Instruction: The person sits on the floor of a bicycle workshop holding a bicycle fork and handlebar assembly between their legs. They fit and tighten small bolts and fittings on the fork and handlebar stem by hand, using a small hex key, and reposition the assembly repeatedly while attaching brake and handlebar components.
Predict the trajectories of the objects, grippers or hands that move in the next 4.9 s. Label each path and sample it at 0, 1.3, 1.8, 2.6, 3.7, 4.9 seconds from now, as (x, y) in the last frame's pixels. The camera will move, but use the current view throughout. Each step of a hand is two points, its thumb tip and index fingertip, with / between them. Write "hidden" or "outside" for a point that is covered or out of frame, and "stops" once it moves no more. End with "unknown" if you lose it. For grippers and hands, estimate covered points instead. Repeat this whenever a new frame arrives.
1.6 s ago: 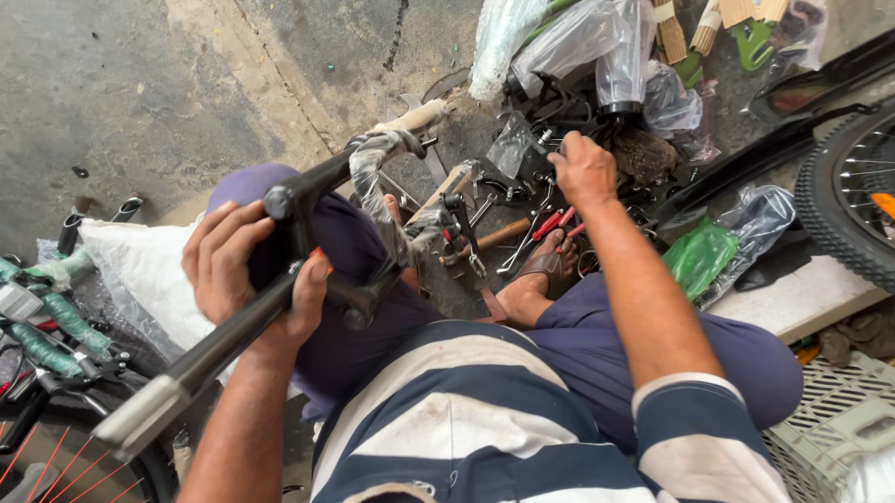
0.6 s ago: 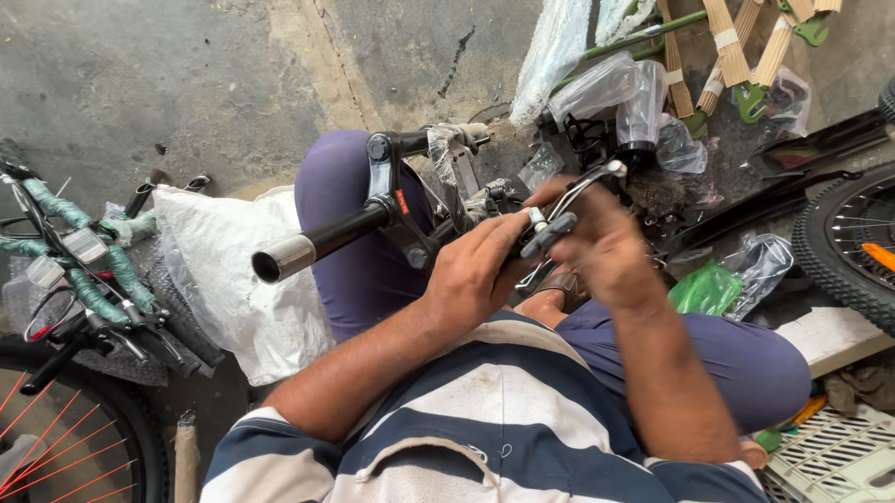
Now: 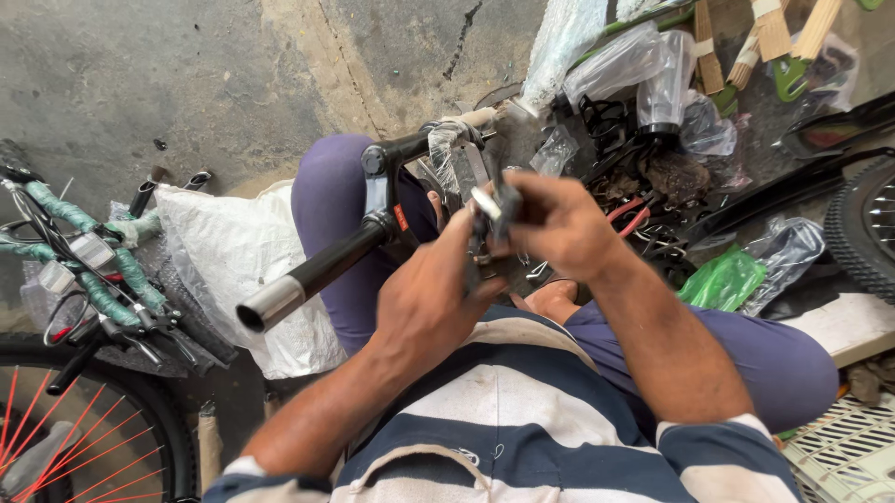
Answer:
black bicycle suspension fork: (397, 219) (393, 221) (391, 221) (392, 220) (388, 231) (382, 232)
black V-brake arm: (491, 198) (474, 115) (475, 119) (470, 122) (489, 124) (483, 122)
left hand: (493, 287)/(465, 226) (383, 247)/(352, 219) (383, 248)/(352, 219) (382, 246)/(353, 218) (369, 250)/(341, 225) (353, 254)/(306, 221)
right hand: (503, 237)/(492, 184) (486, 150)/(484, 123) (483, 147)/(480, 123) (477, 148)/(474, 126) (578, 131)/(584, 126) (583, 192)/(595, 169)

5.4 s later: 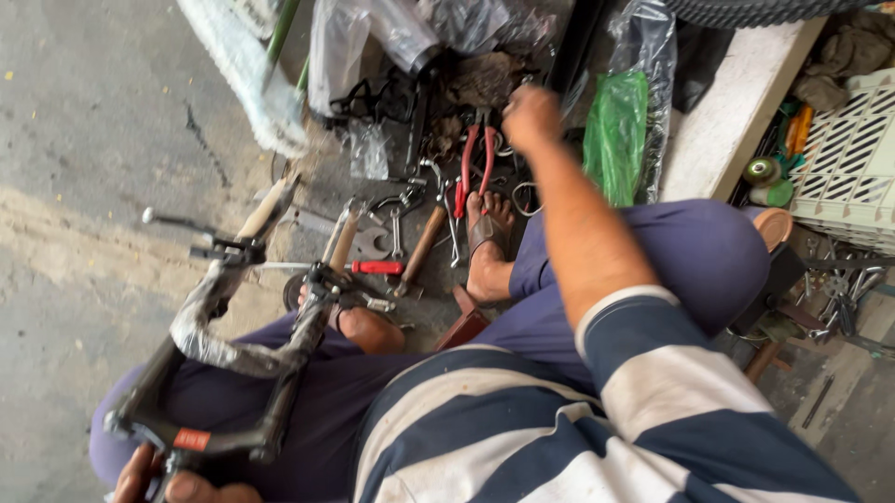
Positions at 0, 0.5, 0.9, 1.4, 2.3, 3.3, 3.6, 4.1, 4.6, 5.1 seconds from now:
black bicycle suspension fork: (197, 439) (196, 438) (197, 441) (196, 443) (197, 447) (200, 426) (194, 420) (147, 488) stops
black V-brake arm: (219, 243) (225, 240) (228, 242) (229, 246) (228, 243) (195, 247) (183, 257) (176, 280) stops
small silver bolt: hidden hidden hidden hidden hidden hidden (480, 120) (288, 361) (292, 327) (320, 321)
right hand: (506, 98)/(510, 93) (432, 122)/(444, 96) (536, 153)/(545, 144) (531, 144)/(536, 132) (530, 179)/(531, 171) (517, 184)/(531, 177) (471, 117)/(481, 111) (301, 374)/(290, 369) (315, 349)/(293, 342) (335, 329)/(326, 321)

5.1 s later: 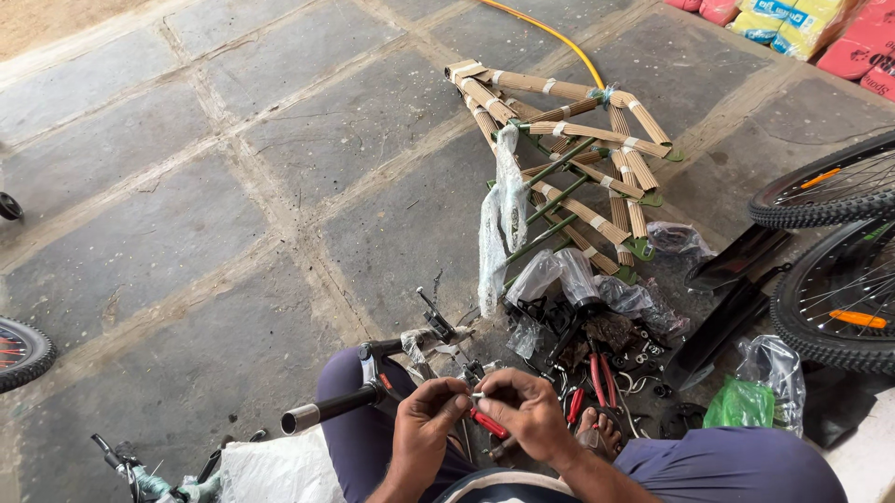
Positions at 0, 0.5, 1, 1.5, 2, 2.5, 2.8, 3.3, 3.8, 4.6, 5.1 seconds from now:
small silver bolt: (475, 395) (478, 402) (472, 414) (474, 421) (479, 446) (501, 381) (491, 375) (491, 378) stops
left hand: (463, 399)/(464, 389) (467, 403)/(466, 392) (462, 417)/(461, 405) (473, 440)/(471, 428) (474, 460)/(470, 445) (439, 466)/(423, 454) (375, 438)/(343, 419) (378, 430)/(361, 412) stops
right hand: (483, 404)/(481, 395) (486, 413)/(488, 406) (480, 426)/(482, 416) (486, 441)/(482, 427) (484, 451)/(479, 442) (506, 385)/(504, 378) (500, 377)/(495, 370) (492, 374)/(493, 373) (489, 363)/(507, 378) (495, 375)/(494, 374) (491, 368)/(512, 383)

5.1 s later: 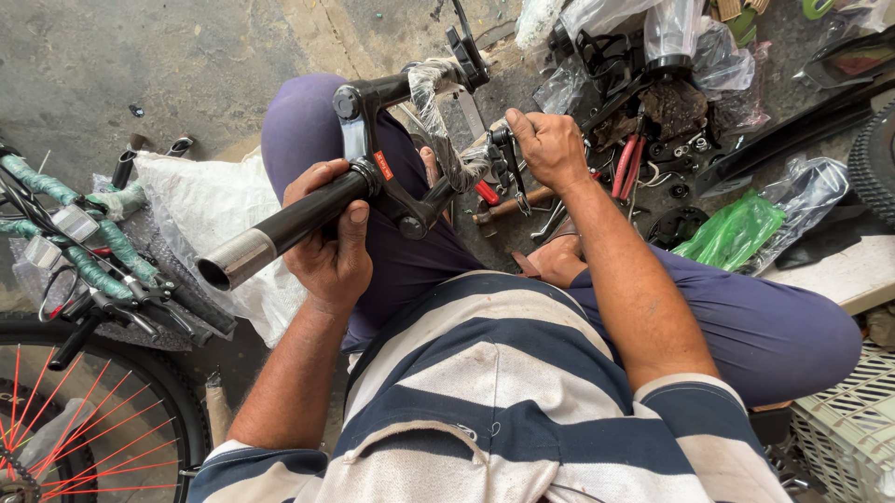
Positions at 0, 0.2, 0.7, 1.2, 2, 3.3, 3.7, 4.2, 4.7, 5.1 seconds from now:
black bicycle suspension fork: (380, 169) (380, 167) (335, 170) (336, 156) (311, 160) (297, 163) (305, 154) (295, 150) (291, 154) (308, 159)
black V-brake arm: (468, 56) (468, 53) (448, 48) (471, 46) (448, 51) (438, 57) (446, 57) (449, 56) (457, 54) (459, 46)
white cord: (650, 177) (650, 177) (650, 177) (650, 177) (650, 177) (650, 177) (651, 197) (656, 187) stops
left hand: (363, 203)/(332, 170) (361, 203)/(331, 171) (499, 255)/(492, 221) (513, 150)/(490, 115) (466, 135)/(447, 128) (457, 126)/(435, 126) (463, 133)/(438, 125) (467, 131)/(443, 126) (481, 133)/(462, 124) (492, 140)/(487, 140)
right hand: (512, 113)/(530, 138) (510, 117)/(519, 128) (498, 113)/(518, 139) (779, 153)/(790, 159) (631, 212)/(631, 219) (661, 197)/(660, 207) (627, 237)/(649, 216) (626, 252)/(631, 250) (655, 251)/(660, 246) (771, 232)/(780, 226)

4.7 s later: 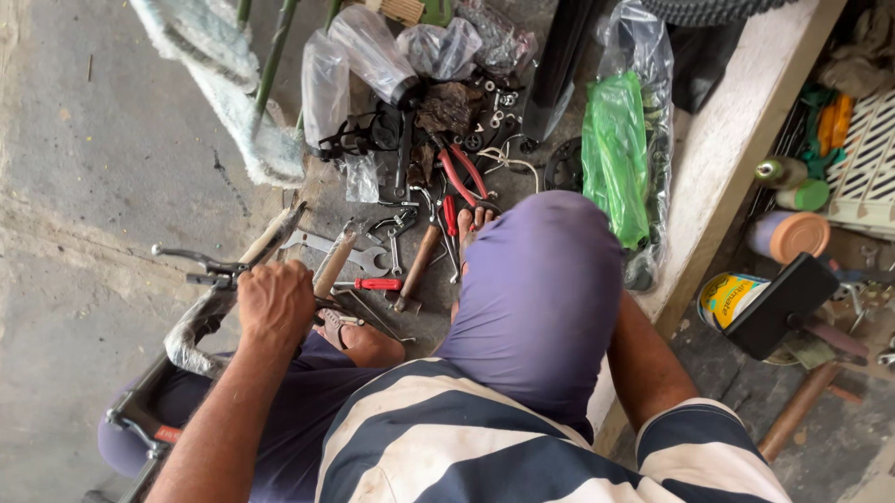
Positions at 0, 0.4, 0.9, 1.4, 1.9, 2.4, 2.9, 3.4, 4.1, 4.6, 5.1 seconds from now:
black bicycle suspension fork: (168, 432) (196, 413) (174, 427) (201, 411) (199, 414) (200, 419) (201, 423) (215, 426) (160, 439) (171, 429) (171, 428)
black V-brake arm: (217, 268) (203, 270) (210, 268) (213, 267) (211, 270) (216, 274) (218, 274) (222, 271) (181, 287) (202, 274) (203, 274)
small silver bolt: hidden hidden (284, 230) (266, 241) (270, 240) (262, 248) (272, 245) (242, 260) (180, 292) (174, 303) (171, 306)
small silver hex key: hidden hidden hidden hidden hidden hidden hidden hidden (409, 246) (355, 244) (329, 249)
left hand: (306, 277)/(291, 282) (315, 275)/(315, 277) (255, 430)/(243, 450) (257, 431)/(238, 439) (253, 437)/(238, 438) (255, 448)/(241, 446) (249, 458)/(234, 448) (259, 472)/(244, 457) (197, 470)/(136, 494) (206, 419)/(174, 421) (203, 418)/(175, 419)
right hand: (541, 215)/(545, 205) (596, 130)/(599, 118) (292, 228)/(274, 217) (269, 235)/(256, 234) (243, 232)/(279, 221) (248, 246)/(263, 233) (255, 237)/(295, 234) (437, 261)/(440, 259) (411, 257)/(399, 250) (368, 252)/(358, 237) (333, 246)/(332, 239)

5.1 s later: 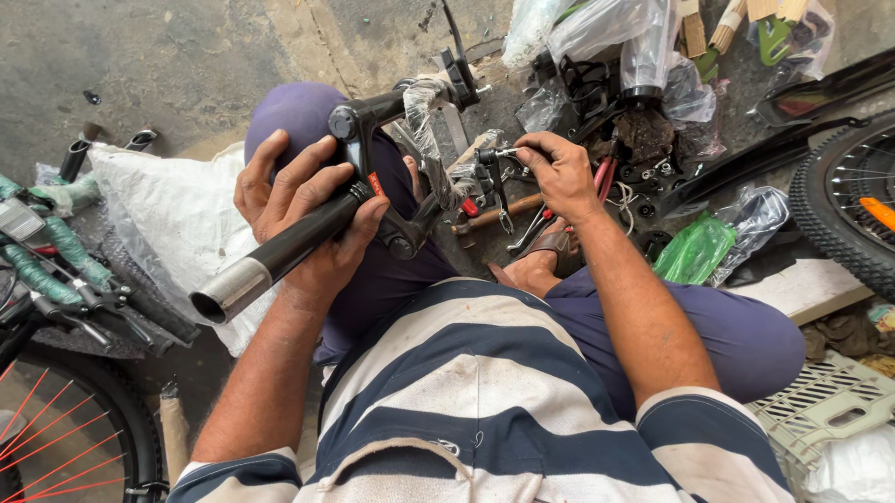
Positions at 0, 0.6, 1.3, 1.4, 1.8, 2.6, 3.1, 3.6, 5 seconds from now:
black bicycle suspension fork: (373, 186) (373, 183) (373, 186) (374, 186) (371, 185) (369, 177) (372, 173) (371, 165) (371, 161)
small silver hex key: (510, 151) (513, 154) (519, 167) (513, 161) (516, 161) (517, 150) (520, 161) (521, 155) (505, 139)
left hand: (389, 201)/(349, 173) (387, 194)/(349, 166) (380, 197)/(348, 177) (380, 199)/(350, 179) (378, 196)/(345, 177) (378, 186)/(347, 174) (373, 172)/(345, 160) (376, 171)/(346, 158) (381, 168)/(348, 154)
right hand: (521, 153)/(519, 146) (523, 155)/(521, 145) (530, 190)/(524, 166) (516, 145)/(518, 139) (523, 145)/(518, 143) (508, 103)/(505, 102) (520, 158)/(520, 141) (534, 201)/(522, 179) (519, 104)/(519, 111)

